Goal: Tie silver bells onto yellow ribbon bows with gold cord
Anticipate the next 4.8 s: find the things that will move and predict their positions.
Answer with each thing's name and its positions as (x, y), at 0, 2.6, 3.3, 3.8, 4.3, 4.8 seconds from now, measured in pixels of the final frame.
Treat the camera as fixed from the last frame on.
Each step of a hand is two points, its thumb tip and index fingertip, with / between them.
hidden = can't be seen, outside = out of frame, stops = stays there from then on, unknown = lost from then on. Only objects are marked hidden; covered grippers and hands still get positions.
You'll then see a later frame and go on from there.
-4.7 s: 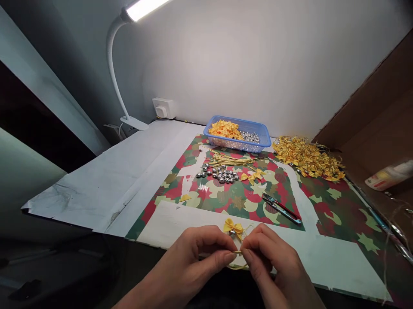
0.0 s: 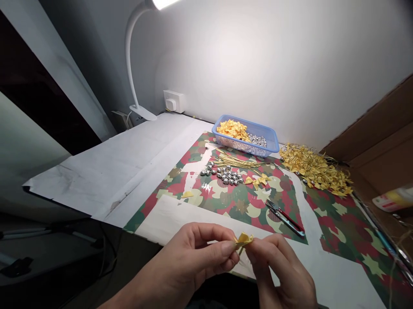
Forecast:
yellow ribbon bow with silver bell: (243, 240) (239, 245) (239, 244) (236, 247) (235, 248) (243, 248)
gold cord: (239, 251) (234, 259) (233, 262) (237, 262) (230, 260) (227, 261)
left hand: (240, 242)/(237, 253) (241, 251)/(236, 259) (239, 247)/(236, 259) (239, 252)/(231, 260) (237, 253)/(230, 261) (238, 243)/(238, 266)
right hand: (254, 251)/(243, 253) (246, 253)/(239, 265) (250, 255)/(239, 256) (251, 258)/(235, 257) (246, 258)/(236, 267) (241, 252)/(234, 259)

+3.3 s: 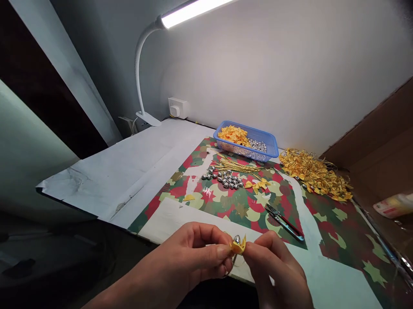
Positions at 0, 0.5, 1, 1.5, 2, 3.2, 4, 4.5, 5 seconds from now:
yellow ribbon bow with silver bell: (238, 245) (236, 248) (234, 249) (242, 248) (236, 251) (233, 248) (228, 235) (226, 231) (229, 245)
gold cord: (232, 262) (236, 262) (230, 260) (226, 261) (236, 265) (233, 265) (223, 268) (216, 276) (223, 278)
left hand: (237, 246)/(235, 259) (238, 251)/(231, 259) (236, 253)/(229, 260) (237, 243)/(237, 265) (247, 274)/(234, 257) (239, 246)/(236, 256) (225, 232)/(219, 246) (218, 231)/(217, 245) (230, 242)/(223, 259)
right hand: (249, 256)/(238, 257) (250, 259)/(235, 258) (246, 260)/(235, 268) (240, 253)/(233, 259) (242, 253)/(231, 260) (247, 246)/(249, 237) unknown

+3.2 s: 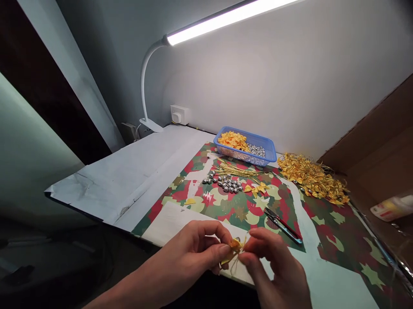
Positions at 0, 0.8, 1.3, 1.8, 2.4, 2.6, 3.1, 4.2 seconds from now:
yellow ribbon bow with silver bell: (234, 248) (229, 235) (227, 232) (230, 244) (231, 238) (231, 237) (229, 236) (226, 218)
gold cord: (234, 264) (224, 266) (218, 274) (224, 275) (224, 266) (225, 263) (222, 259) (220, 248)
left hand: (239, 246)/(236, 256) (226, 232)/(220, 246) (219, 232)/(219, 246) (230, 241)/(224, 258) (232, 240)/(228, 250) (229, 239)/(228, 247) (224, 239)/(223, 253) (217, 223)/(225, 231)

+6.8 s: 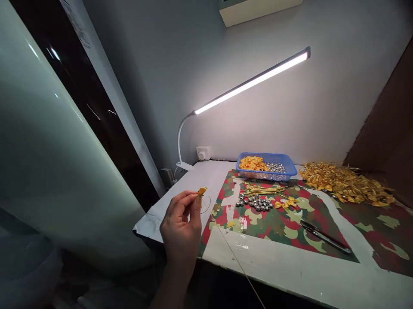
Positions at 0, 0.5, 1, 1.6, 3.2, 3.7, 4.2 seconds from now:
yellow ribbon bow with silver bell: (201, 192) (215, 197) (261, 221) (275, 234) (276, 232) (276, 233) (272, 235)
gold cord: (232, 253) (261, 252) (270, 267) (280, 264) (280, 259) (280, 261) (276, 262)
left hand: (198, 198)/(200, 198) (209, 202)/(212, 205) (253, 228)/(261, 232) (267, 243)/(277, 243) (268, 241)/(277, 243) (266, 245)/(276, 245) (261, 246)/(271, 246)

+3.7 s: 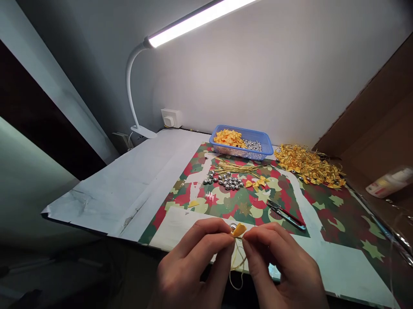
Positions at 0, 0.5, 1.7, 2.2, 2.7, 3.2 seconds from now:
yellow ribbon bow with silver bell: (238, 230) (233, 232) (228, 226) (227, 238) (228, 238) (230, 241)
gold cord: (237, 268) (233, 267) (228, 264) (221, 274) (223, 270) (225, 270)
left hand: (224, 244)/(237, 249) (218, 245)/(229, 250) (223, 240)/(229, 241) (223, 233)/(221, 246) (226, 233)/(223, 248) (229, 241)/(230, 257)
right hand: (248, 241)/(242, 250) (239, 242)/(236, 251) unknown

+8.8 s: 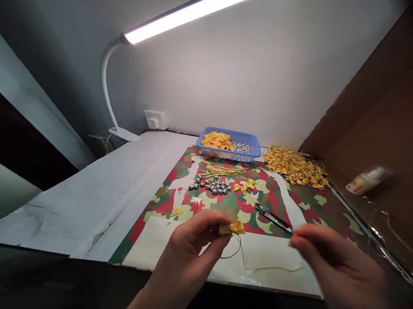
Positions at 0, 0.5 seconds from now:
yellow ribbon bow with silver bell: (233, 227) (241, 225)
gold cord: (245, 264) (242, 242)

